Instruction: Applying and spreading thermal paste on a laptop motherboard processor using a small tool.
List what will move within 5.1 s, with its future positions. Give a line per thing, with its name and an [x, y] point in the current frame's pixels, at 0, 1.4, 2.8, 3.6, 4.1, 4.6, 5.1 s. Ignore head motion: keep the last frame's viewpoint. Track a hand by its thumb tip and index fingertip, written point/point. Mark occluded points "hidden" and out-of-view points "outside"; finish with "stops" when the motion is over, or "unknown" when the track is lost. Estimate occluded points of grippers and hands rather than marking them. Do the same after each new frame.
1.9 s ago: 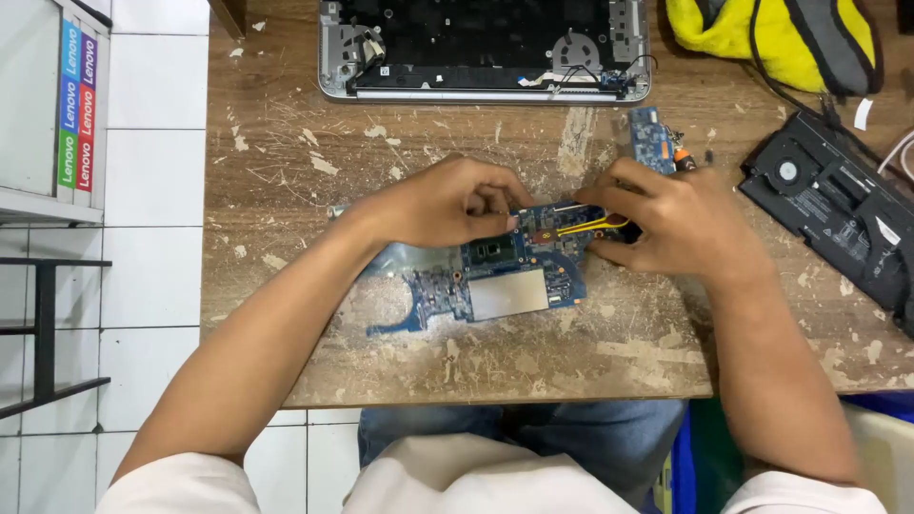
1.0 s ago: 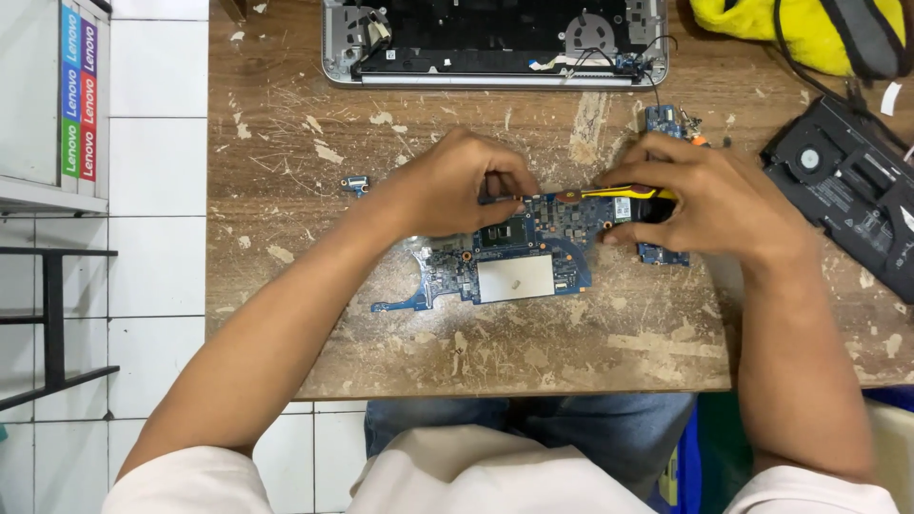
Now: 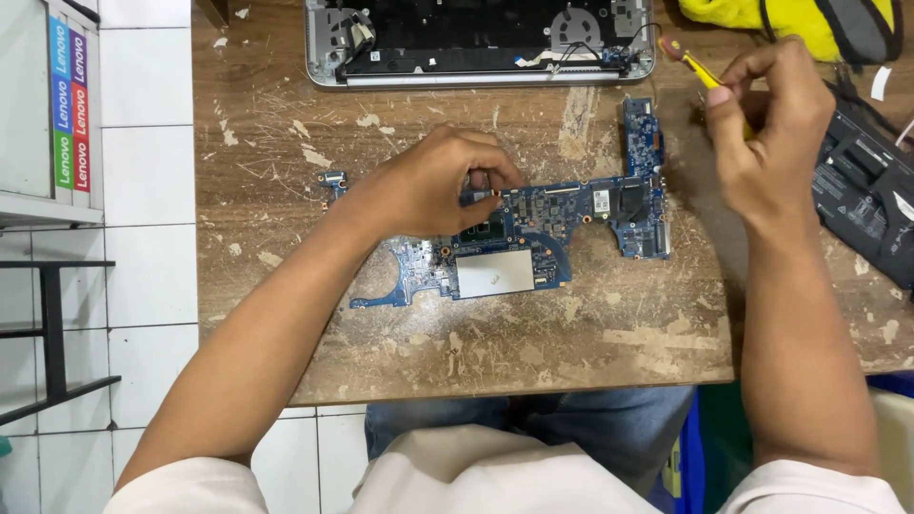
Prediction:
blue laptop motherboard: [521, 226] [387, 257] [464, 255] stops
yellow tweezers with brown swab: [717, 90] [530, 126] [516, 257] [498, 249] [473, 260] [463, 262] [459, 273]
crumpled white tissue: hidden [522, 160] [510, 242] stops
left hand: [495, 206]/[523, 192] [348, 239]/[377, 217] [472, 237]/[482, 228] [476, 236]/[486, 221] [477, 236]/[480, 223] [473, 236]/[472, 229] [477, 233]/[477, 222]
right hand: [722, 85]/[733, 89] [523, 176]/[519, 130] [519, 267]/[513, 253] [507, 260]/[502, 254] [480, 269]/[471, 267] [465, 270]/[458, 266] [463, 292]/[457, 288]

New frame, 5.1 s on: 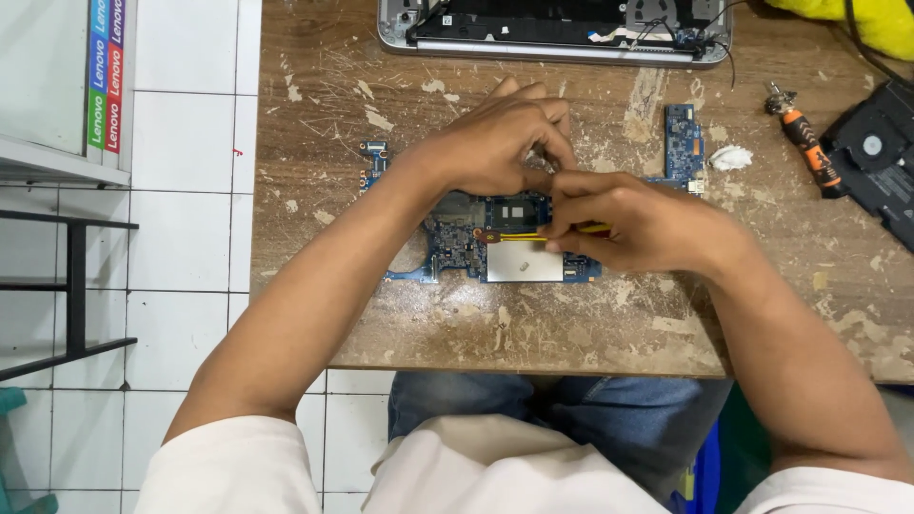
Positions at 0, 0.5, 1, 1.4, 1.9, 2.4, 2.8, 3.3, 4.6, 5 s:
blue laptop motherboard: [550, 217] [551, 218] [550, 218] [550, 220] [550, 218] [583, 192] [609, 180] stops
yellow tweezers with brown swab: [551, 234] [552, 241] [548, 254] [545, 245] [537, 261] [578, 234] [604, 217] [600, 211] [568, 223] [579, 212]
left hand: [566, 198]/[564, 188] [563, 199]/[568, 188] [562, 199]/[575, 189] [560, 199]/[572, 185] [565, 202]/[574, 191] [579, 165]/[579, 155] [573, 174]/[579, 143] [576, 155]/[579, 132] [573, 162]/[579, 142] [573, 160]/[577, 142]
right hand: [554, 254]/[548, 250] [551, 264]/[551, 255] [549, 268]/[545, 266] [548, 262]/[546, 257] [542, 275]/[545, 273] [577, 251]/[600, 241] [609, 233]/[638, 226] [600, 228]/[591, 219] [574, 229]/[564, 225] [588, 213]/[575, 214]

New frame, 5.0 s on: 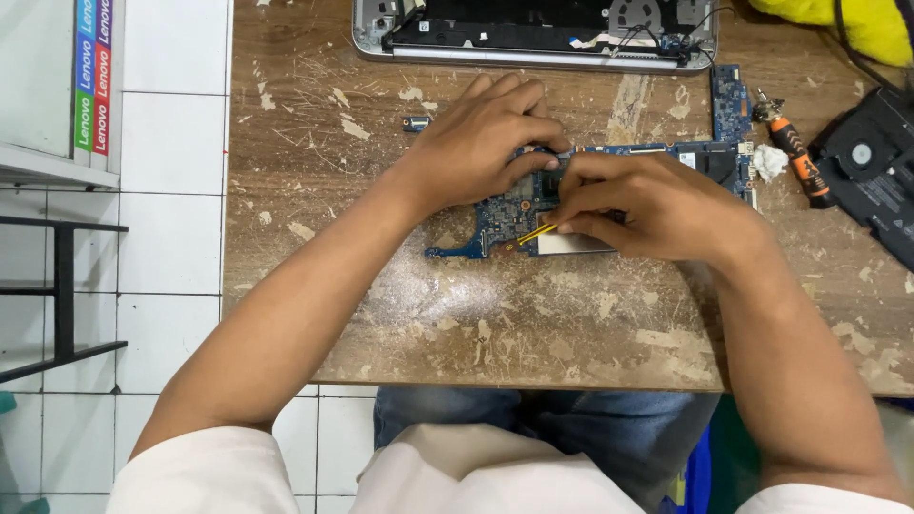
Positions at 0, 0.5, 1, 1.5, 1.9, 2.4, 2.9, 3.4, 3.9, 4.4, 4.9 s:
yellow tweezers with brown swab: [557, 224] [557, 215] [551, 232] [566, 230] [562, 238] [537, 240] [532, 231] [535, 240] [533, 235] [534, 235] [534, 243]
right hand: [566, 225]/[554, 226] [567, 218]/[557, 219] [556, 243]/[546, 235] [570, 247]/[558, 238] [567, 248]/[555, 244] [539, 246]/[532, 244] [535, 240]/[530, 236] [536, 247]/[529, 246] [535, 244]/[530, 240] [535, 244]/[530, 239] [535, 251]/[528, 249]

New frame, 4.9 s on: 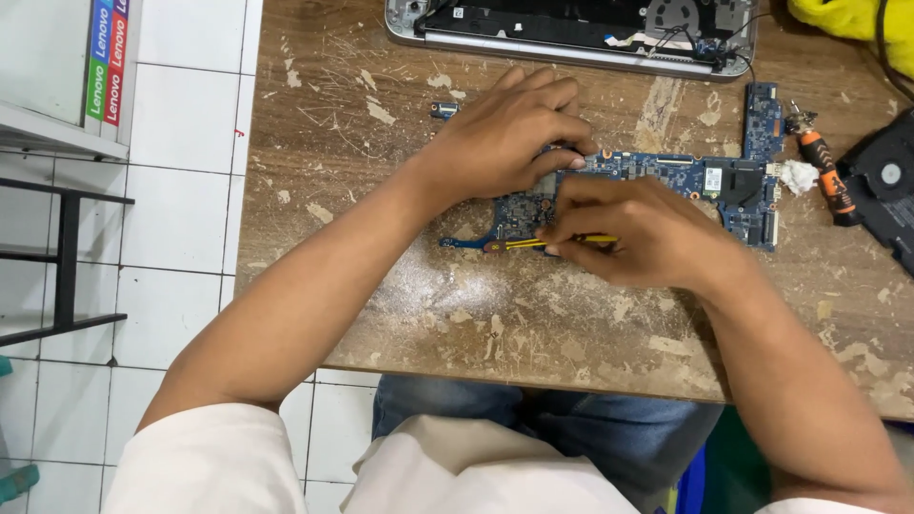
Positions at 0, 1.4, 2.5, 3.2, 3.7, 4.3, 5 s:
yellow tweezers with brown swab: [554, 240] [489, 243] [492, 241] [491, 241] [486, 242] [488, 246] [520, 247]
right hand: [554, 248]/[547, 245] [503, 248]/[498, 236] [507, 244]/[510, 238] [502, 244]/[515, 240] [497, 245]/[501, 239] [498, 247]/[503, 242] [528, 247]/[535, 246]

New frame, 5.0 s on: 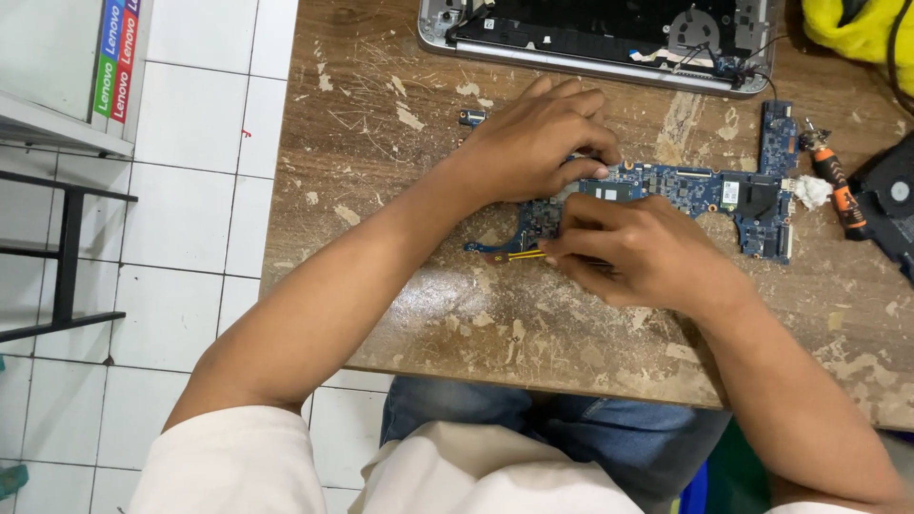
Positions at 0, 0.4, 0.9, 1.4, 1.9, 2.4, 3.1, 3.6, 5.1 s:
yellow tweezers with brown swab: [544, 253] [556, 254] [564, 243] [585, 235] [595, 231] [602, 226] [596, 230] [590, 236] [621, 245]
right hand: [552, 253]/[559, 252] [564, 256]/[567, 259] [574, 247]/[574, 247] [584, 246]/[585, 240] [592, 240]/[590, 238] [597, 240]/[599, 232] [589, 242]/[591, 239] [585, 246]/[588, 247] [617, 262]/[608, 258]

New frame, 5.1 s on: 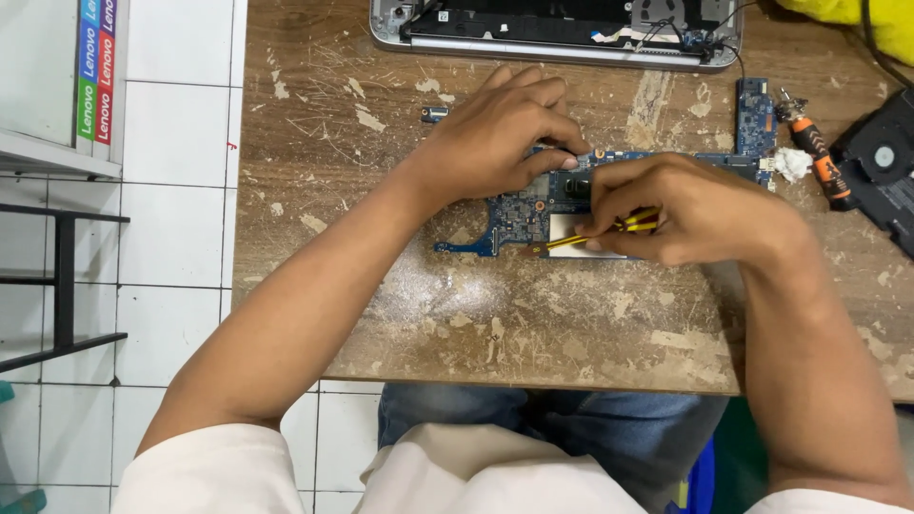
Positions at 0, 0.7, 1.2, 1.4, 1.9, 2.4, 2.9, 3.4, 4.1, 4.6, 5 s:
blue laptop motherboard: [607, 191] [609, 193] [610, 193] [609, 193] [608, 194] [608, 194] [608, 195] [608, 196] [620, 211] stops
yellow tweezers with brown swab: [597, 234] [599, 216] [606, 209] [593, 220] [584, 216] [571, 210] [562, 220] [565, 220] [582, 190] [564, 210] [577, 220]
left hand: [570, 175]/[584, 152] [570, 173]/[580, 157] [575, 174]/[583, 157] [570, 174]/[580, 156] [571, 172]/[579, 156] [569, 172]/[575, 159] [569, 172]/[577, 161] [570, 172]/[579, 160] [590, 127]/[605, 122] [588, 124]/[603, 114] [564, 173]/[600, 156]
right hand: [594, 252]/[585, 248] [593, 231]/[595, 228] [600, 225]/[602, 223] [588, 234]/[594, 235] [582, 226]/[578, 227] [576, 220]/[569, 215] [571, 226]/[568, 226] [571, 230]/[568, 229] [583, 198]/[590, 193] [566, 219]/[567, 218] [576, 232]/[569, 223]

